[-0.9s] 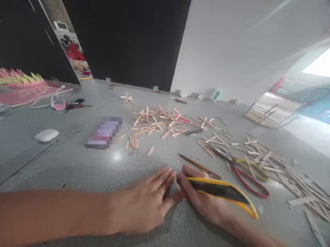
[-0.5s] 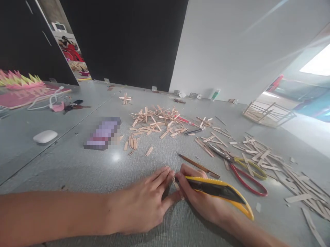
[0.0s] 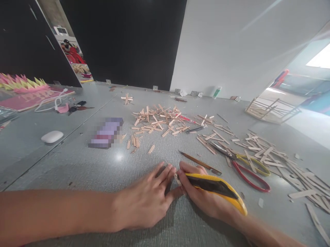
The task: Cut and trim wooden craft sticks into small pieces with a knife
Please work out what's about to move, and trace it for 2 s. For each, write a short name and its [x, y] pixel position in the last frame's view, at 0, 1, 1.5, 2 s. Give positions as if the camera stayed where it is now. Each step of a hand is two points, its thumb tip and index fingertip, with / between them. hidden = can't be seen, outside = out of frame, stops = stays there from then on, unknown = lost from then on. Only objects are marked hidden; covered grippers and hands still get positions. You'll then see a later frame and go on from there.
yellow utility knife: [214, 186] [217, 177] [217, 158] hidden
thin brown-handled carving knife: [201, 163] [201, 163] [201, 163] [201, 150]
left hand: [170, 205]/[183, 185] [173, 200]/[172, 187] [158, 179]/[160, 184] [169, 176]/[164, 192]
right hand: [182, 171]/[182, 184] [206, 152]/[196, 148] [212, 151]/[202, 147] [205, 156]/[202, 155]

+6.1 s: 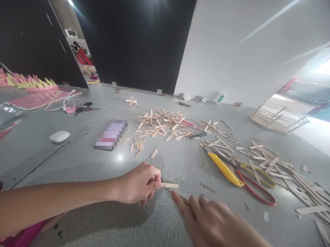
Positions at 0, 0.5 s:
right hand: [191, 209]/[174, 193] [184, 211]/[172, 192]

